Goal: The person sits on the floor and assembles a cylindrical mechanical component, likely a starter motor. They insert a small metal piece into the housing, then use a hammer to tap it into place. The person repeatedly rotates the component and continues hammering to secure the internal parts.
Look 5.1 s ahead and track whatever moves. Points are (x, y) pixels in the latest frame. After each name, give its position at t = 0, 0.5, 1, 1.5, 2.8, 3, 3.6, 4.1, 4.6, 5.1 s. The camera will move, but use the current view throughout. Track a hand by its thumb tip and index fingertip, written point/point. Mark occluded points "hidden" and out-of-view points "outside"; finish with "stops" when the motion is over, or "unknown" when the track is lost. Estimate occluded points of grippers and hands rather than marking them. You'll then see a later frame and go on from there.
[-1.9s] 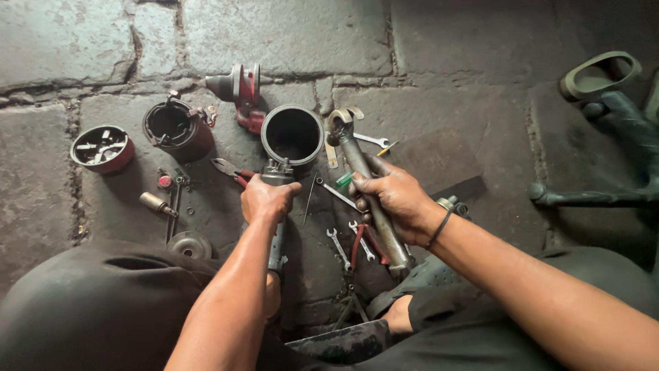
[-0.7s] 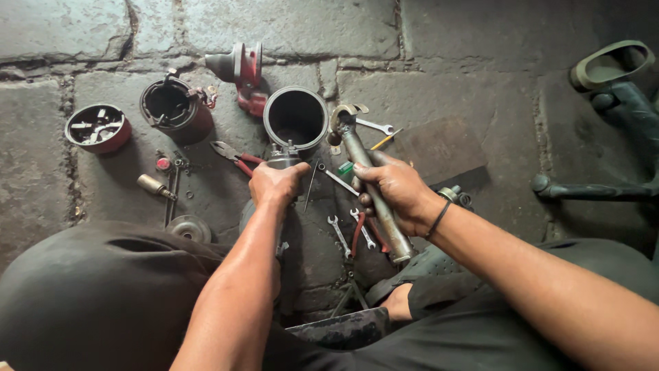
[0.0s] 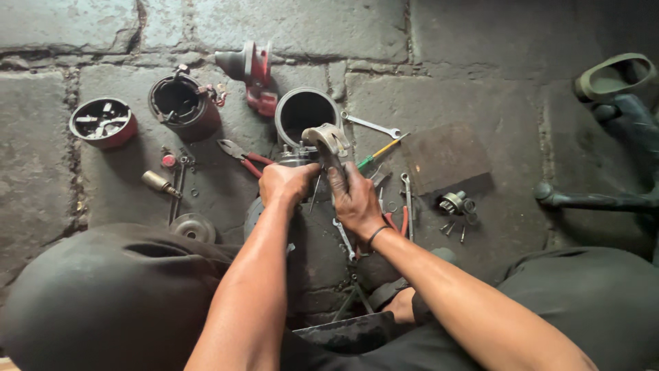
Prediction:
left hand: (319, 165)/(291, 180) (318, 167)/(296, 183) (316, 166)/(298, 181) (316, 168)/(300, 178) (315, 173)/(312, 174) (315, 173)/(312, 173) (313, 170)/(314, 175) (312, 169)/(309, 169) (311, 169)/(305, 172) (308, 170)/(305, 173)

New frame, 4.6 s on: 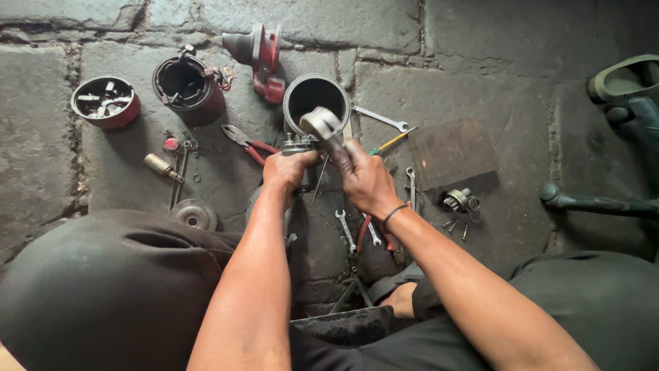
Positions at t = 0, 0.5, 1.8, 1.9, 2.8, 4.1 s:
steel claw hammer: (335, 147) (337, 144) (344, 133) (340, 132) (327, 147) (324, 139)
cylindrical starter solenoid: (301, 161) (301, 163) (300, 164) (295, 165) (292, 153) (292, 150)
left hand: (317, 156)/(310, 159) (314, 157)/(310, 160) (307, 158)/(305, 154) (304, 156)/(304, 158) (315, 154)/(276, 154) (314, 155)/(284, 152)
right hand: (335, 152)/(345, 156) (338, 149)/(350, 156) (345, 139)/(350, 150) (340, 139)/(347, 152) (329, 152)/(338, 150) (327, 143)/(336, 140)

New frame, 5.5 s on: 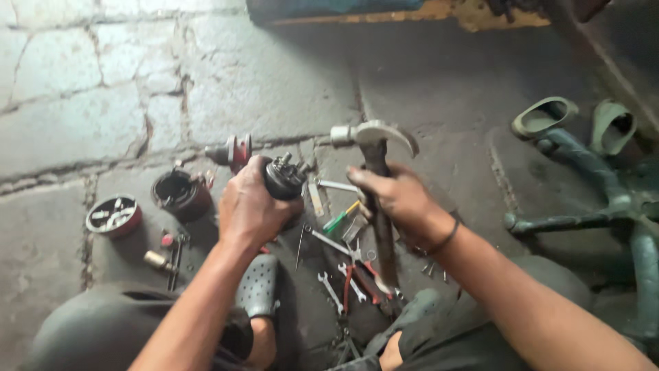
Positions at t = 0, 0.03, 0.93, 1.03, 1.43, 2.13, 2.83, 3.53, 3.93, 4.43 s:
steel claw hammer: (378, 175) (382, 175) (421, 185) (424, 185) (424, 184) (413, 179) (401, 187) (401, 205) (383, 202) (379, 208)
cylindrical starter solenoid: (283, 179) (286, 176) (352, 170) (355, 169) (355, 168) (340, 166) (330, 164) (302, 173) (258, 211) (270, 218)
left hand: (299, 201)/(270, 170) (300, 199)/(271, 162) (346, 159)/(348, 126) (345, 155)/(348, 125) (347, 147)/(351, 126) (364, 178)/(338, 141) (351, 180)/(338, 164) (319, 159)/(315, 165) (272, 200)/(262, 200) (286, 216)/(267, 213)
right hand: (351, 171)/(361, 185) (356, 174)/(366, 189) (394, 199)/(391, 181) (395, 198)/(394, 183) (395, 199)/(392, 188) (398, 186)/(392, 181) (378, 190)/(376, 179) (390, 183)/(383, 186) (365, 182)/(365, 187) (362, 191)/(363, 196)

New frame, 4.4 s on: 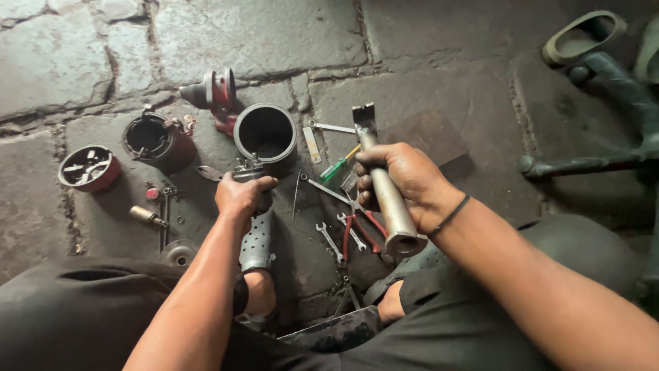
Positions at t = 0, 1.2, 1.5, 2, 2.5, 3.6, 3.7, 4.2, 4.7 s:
steel claw hammer: (380, 177) (305, 171) (299, 174) (300, 172) (304, 169) (298, 170) (302, 169) (298, 172) (298, 176)
cylindrical starter solenoid: (253, 183) (265, 182) (271, 182) (271, 181) (269, 182) (275, 181) (272, 181) (273, 180) (276, 185)
left hand: (272, 181)/(250, 177) (284, 183)/(252, 183) (287, 183)/(258, 182) (289, 181)/(264, 186) (289, 181)/(264, 184) (291, 179)/(260, 183) (290, 182)/(259, 182) (290, 176)/(260, 181) (293, 179)/(264, 184)
right hand: (361, 157)/(361, 163) (299, 165)/(300, 184) (295, 173)/(302, 186) (292, 172)/(303, 179) (296, 173)/(304, 170) (290, 173)/(303, 174) stops

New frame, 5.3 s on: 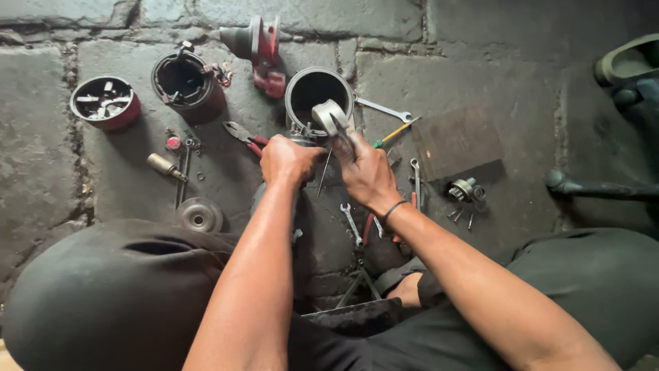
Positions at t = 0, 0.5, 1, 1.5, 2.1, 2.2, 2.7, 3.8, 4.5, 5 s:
left hand: (326, 152)/(295, 156) (325, 152)/(295, 156) (328, 148)/(297, 154) (329, 151)/(298, 156) (326, 151)/(302, 156) (326, 153)/(307, 157) (321, 152)/(315, 151) (321, 150)/(309, 156) (316, 155)/(305, 153) (322, 155)/(285, 151)
right hand: (335, 144)/(343, 147) (336, 146)/(345, 151) (334, 146)/(341, 148) (337, 142)/(342, 139) (341, 141)/(342, 133) (338, 140)/(339, 136) (343, 140)/(345, 143) (346, 138)/(346, 135) (338, 140)/(342, 157) (336, 142)/(343, 150)

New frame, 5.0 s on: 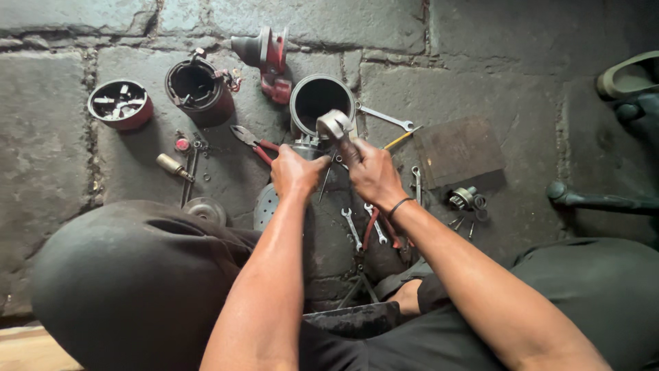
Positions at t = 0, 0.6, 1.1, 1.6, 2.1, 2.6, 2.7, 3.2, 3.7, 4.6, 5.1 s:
left hand: (329, 158)/(293, 153) (327, 158)/(291, 153) (328, 158)/(291, 154) (329, 156)/(295, 155) (328, 157)/(299, 159) (327, 158)/(312, 158) (328, 157)/(317, 160) (324, 158)/(305, 156) (327, 161)/(301, 157) (326, 159)/(304, 159) (322, 159)/(311, 157)
right hand: (343, 144)/(349, 153) (336, 145)/(348, 149) (339, 143)/(352, 146) (334, 144)/(346, 144) (339, 143)/(346, 140) (337, 145)/(342, 144) (341, 145)/(340, 131) (344, 140)/(352, 148) (344, 143)/(350, 142) (344, 142)/(350, 142) (344, 147)/(353, 154)

